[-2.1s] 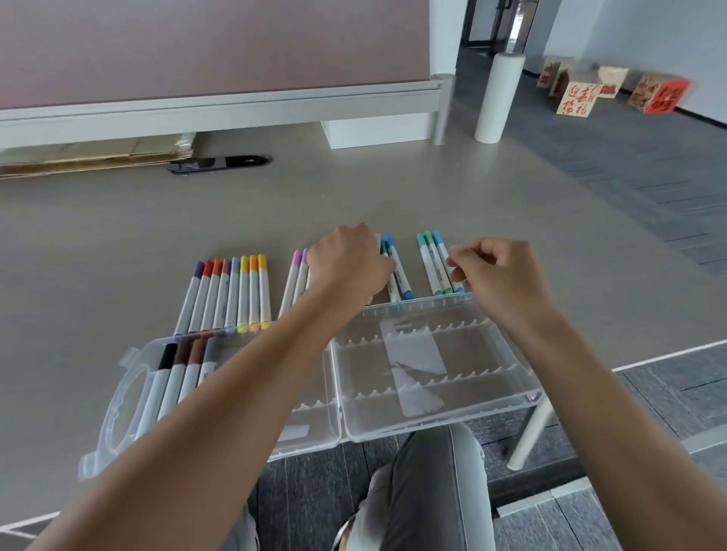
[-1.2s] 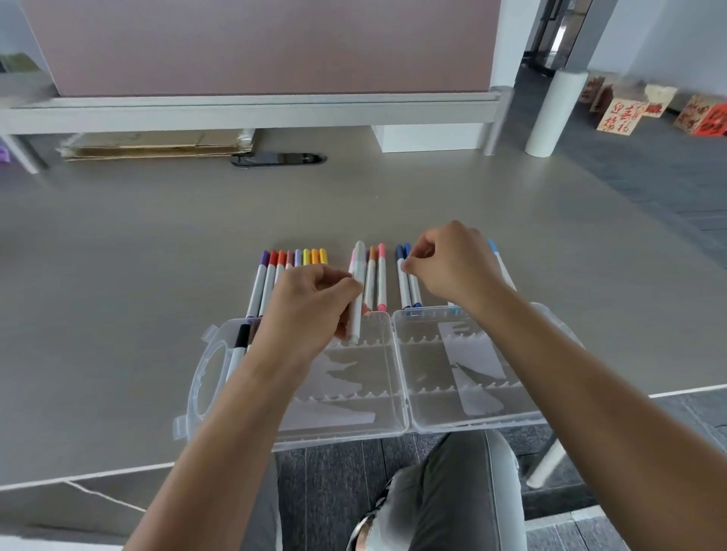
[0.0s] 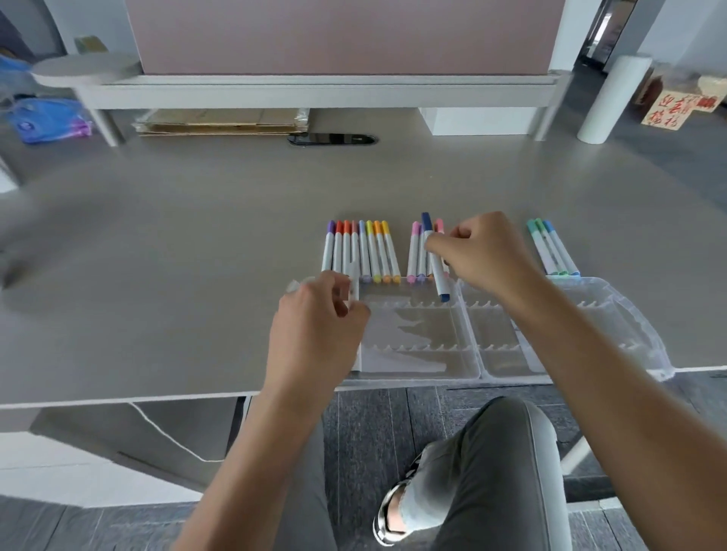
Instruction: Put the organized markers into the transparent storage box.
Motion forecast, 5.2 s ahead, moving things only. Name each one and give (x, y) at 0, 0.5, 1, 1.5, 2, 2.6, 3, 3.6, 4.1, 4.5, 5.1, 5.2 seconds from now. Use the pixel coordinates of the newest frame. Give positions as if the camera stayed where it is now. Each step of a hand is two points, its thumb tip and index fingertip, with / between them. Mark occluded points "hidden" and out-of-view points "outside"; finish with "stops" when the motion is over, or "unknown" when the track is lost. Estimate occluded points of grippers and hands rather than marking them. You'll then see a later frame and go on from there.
light gray marker: (356, 309) (366, 321) (367, 322) (348, 317) stops
navy blue marker: (435, 257) (422, 295) (398, 323) (383, 331) (382, 331) (354, 311) stops
royal blue marker: (476, 249) (476, 249) (476, 249) (476, 249) (476, 249) (476, 249) (476, 249) (479, 241) (482, 235) (458, 251) (364, 309) (352, 321)
bright blue marker: (512, 247) (512, 247) (512, 247) (512, 247) (512, 247) (512, 247) (512, 247) (512, 247) (512, 247) (512, 247) (456, 267) (440, 280)
left hand: (353, 302)/(356, 291) (360, 310)/(360, 296) (365, 318)/(370, 309) (348, 324)/(349, 304) (350, 347)/(357, 333) (334, 344)/(342, 334) (380, 299)/(382, 297) (480, 241)/(484, 245) (490, 234)/(478, 242) (466, 244)/(464, 242) (361, 308)/(372, 314) (349, 315)/(360, 329)
right hand: (433, 240)/(460, 264) (411, 275)/(431, 302) (392, 304)/(414, 327) (383, 308)/(401, 333) (379, 313)/(386, 324) (362, 311)/(372, 320) (439, 277)/(437, 289) (544, 233)/(546, 242) (525, 231)/(532, 238) (508, 238)/(531, 234) (450, 260)/(478, 282) (431, 272)/(459, 302)

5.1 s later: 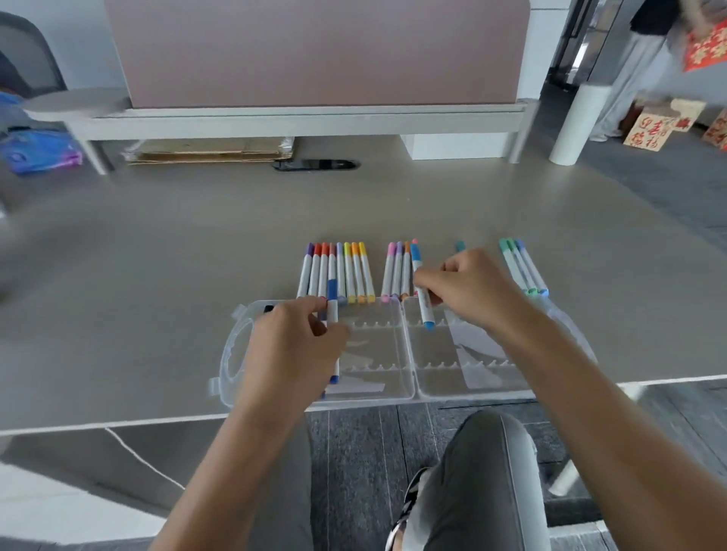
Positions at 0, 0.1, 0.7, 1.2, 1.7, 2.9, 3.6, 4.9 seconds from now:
royal blue marker: (333, 329) (320, 342) (333, 340) (332, 348) (337, 341) stops
bright blue marker: (423, 286) (407, 300) (388, 323) (367, 340) (345, 349) (351, 328) stops
dark teal marker: (461, 248) (461, 248) (461, 248) (461, 248) (461, 248) (461, 248) (472, 282) (467, 263)
left hand: (330, 328)/(339, 334) (317, 336)/(326, 349) (329, 338)/(334, 312) (325, 337)/(335, 325) (294, 344)/(306, 341) (476, 270)/(472, 291) (484, 247)/(482, 250) (475, 258)/(465, 268)
right hand: (417, 279)/(442, 301) (398, 292)/(424, 320) (385, 313)/(406, 341) (364, 326)/(384, 356) (340, 333)/(355, 358) (544, 281)/(550, 298) (534, 261)/(545, 270) (539, 257)/(528, 287)

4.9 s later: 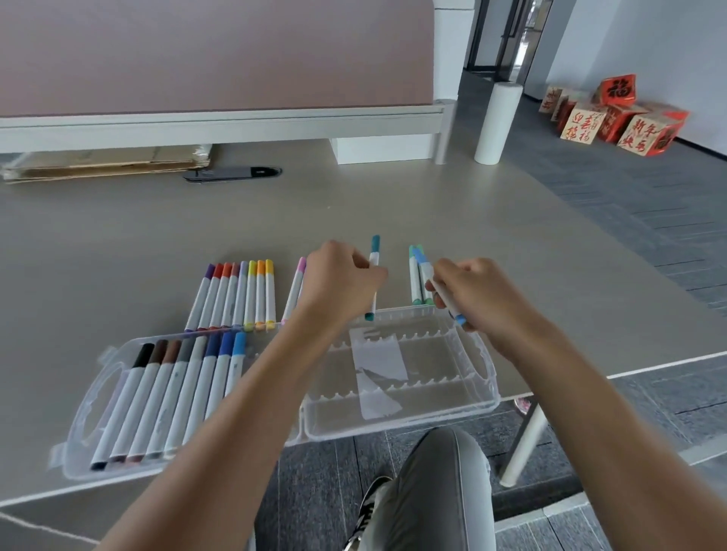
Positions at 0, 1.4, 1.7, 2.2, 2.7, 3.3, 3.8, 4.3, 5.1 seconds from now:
dark teal marker: (373, 277) (196, 375) (210, 378) (255, 381) (272, 369) (267, 358) (263, 349) stops
light blue marker: (441, 290) (248, 387) (248, 387) (247, 369) (246, 352) stops
light green marker: (425, 281) (425, 281) (425, 281) (425, 281) (425, 281) (425, 281) (425, 281) (446, 268) (449, 267)
left hand: (374, 273)/(367, 283) (164, 376)/(170, 371) (175, 372)/(181, 350) (229, 379)/(233, 341) (255, 376)/(256, 355) (311, 334)/(306, 330) (387, 276)/(382, 284) (420, 269)/(400, 274) (402, 271)/(405, 273)
right hand: (439, 268)/(434, 298) (241, 370)/(256, 386) (240, 373)/(251, 383) (287, 340)/(287, 348) (312, 334)/(309, 353) (372, 308)/(371, 327) (420, 272)/(435, 283) (443, 266)/(465, 270) (453, 269)/(458, 290)

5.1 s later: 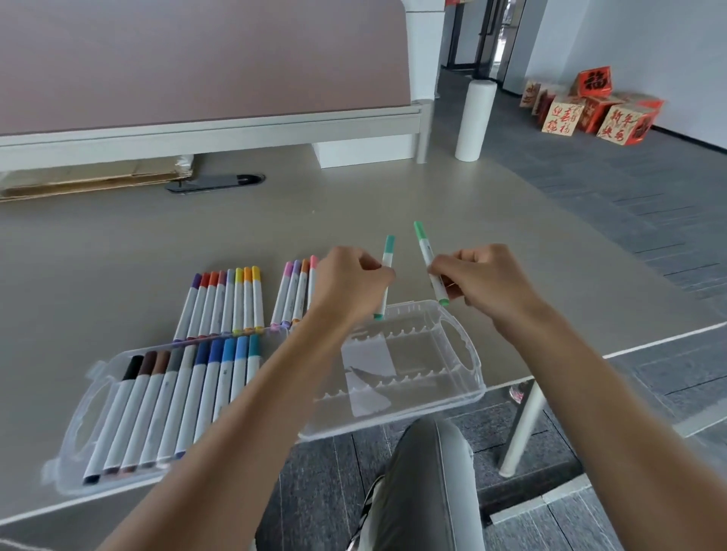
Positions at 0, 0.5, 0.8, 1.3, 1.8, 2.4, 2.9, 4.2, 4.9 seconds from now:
mint green marker: (384, 277) (241, 375) (210, 411) (230, 409) (129, 398) stops
light green marker: (431, 264) (315, 336) (274, 361) (286, 357) (267, 389) (250, 399) (196, 410) (167, 405) (167, 405)
red marker: (199, 306) (199, 306) (199, 306) (199, 306) (199, 306) (199, 306) (199, 306) (202, 286) (133, 326)
left hand: (385, 270)/(387, 272) (255, 353)/(257, 339) (236, 362)/(227, 346) (254, 372)/(257, 359) (240, 378)/(251, 371) (240, 389)/(247, 364) (191, 406)/(205, 384) (207, 281)/(185, 297) (119, 315)/(128, 314)
right hand: (434, 265)/(441, 285) (324, 331)/(332, 349) (286, 352)/(293, 369) (299, 350)/(306, 365) (283, 372)/(291, 388) (265, 370)/(287, 370) (221, 382)/(239, 387) (243, 279)/(262, 298) (203, 286)/(217, 285)

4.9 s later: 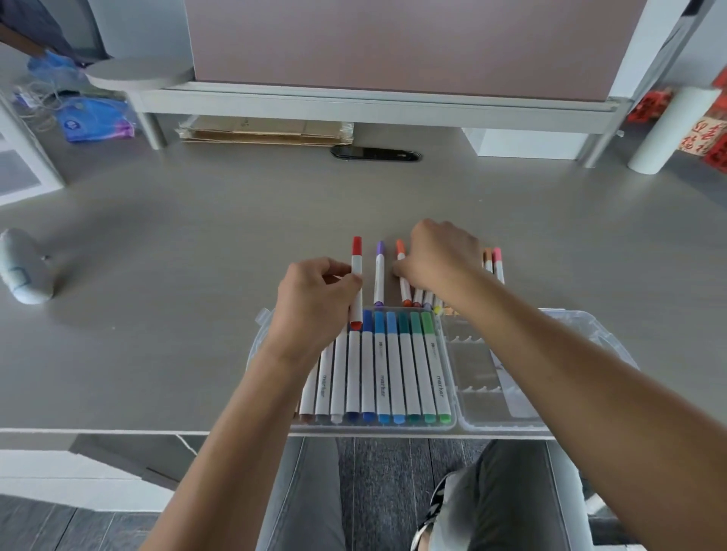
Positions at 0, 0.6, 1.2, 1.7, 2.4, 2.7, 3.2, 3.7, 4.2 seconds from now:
red marker: (357, 284) (431, 339) (474, 375) (472, 378) (474, 369) stops
red-orange marker: (403, 273) (471, 281) (516, 342) (509, 370) (483, 380) (484, 381) (496, 371) stops
dark purple marker: (379, 274) (379, 274) (379, 274) (379, 274) (379, 274) (379, 274) (383, 261) (392, 252) (421, 301)
left hand: (356, 272)/(357, 272) (431, 319)/(426, 301) (463, 348)/(460, 336) (465, 353)/(463, 346) (436, 342)/(440, 345) (435, 323)/(438, 327) (389, 271)/(379, 275) (395, 250)/(393, 259) (426, 284)/(426, 271)
right hand: (399, 257)/(420, 260) (463, 265)/(494, 289) (497, 317)/(523, 346) (488, 340)/(507, 369) (467, 352)/(481, 367) (464, 353)/(479, 371) (472, 310)/(491, 333) (484, 278)/(495, 288) (471, 258)/(494, 262)

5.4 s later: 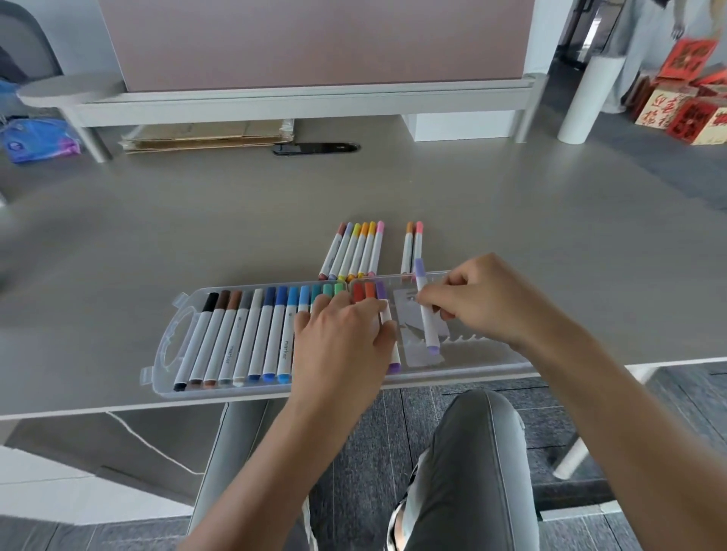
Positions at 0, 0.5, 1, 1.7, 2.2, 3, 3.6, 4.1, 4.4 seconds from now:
lavender marker: (427, 307) (403, 320) (400, 324) (399, 325) (399, 325) (399, 325) (399, 325) hidden hidden
periwinkle marker: (342, 250) (342, 250) (342, 250) (344, 235) (341, 232) (280, 261) (326, 286) (410, 304) (416, 319)
dusty rose marker: (332, 251) (332, 251) (332, 251) hidden hidden (319, 243) (355, 233) (455, 277) (451, 282)
left hand: (390, 313)/(385, 295) (360, 296)/(364, 297) (332, 249)/(334, 256) (344, 241)/(337, 247) (344, 226)/(332, 247) (280, 258)/(292, 269) (331, 277)/(341, 294) (411, 295)/(404, 297) (417, 307)/(414, 288)
right hand: (419, 293)/(439, 318) (397, 304)/(419, 331) (394, 311)/(407, 326) (408, 271)/(427, 295) (420, 239)/(436, 257) (321, 240)/(345, 243) (363, 230)/(390, 245) (451, 270)/(475, 295) (443, 274)/(468, 299)

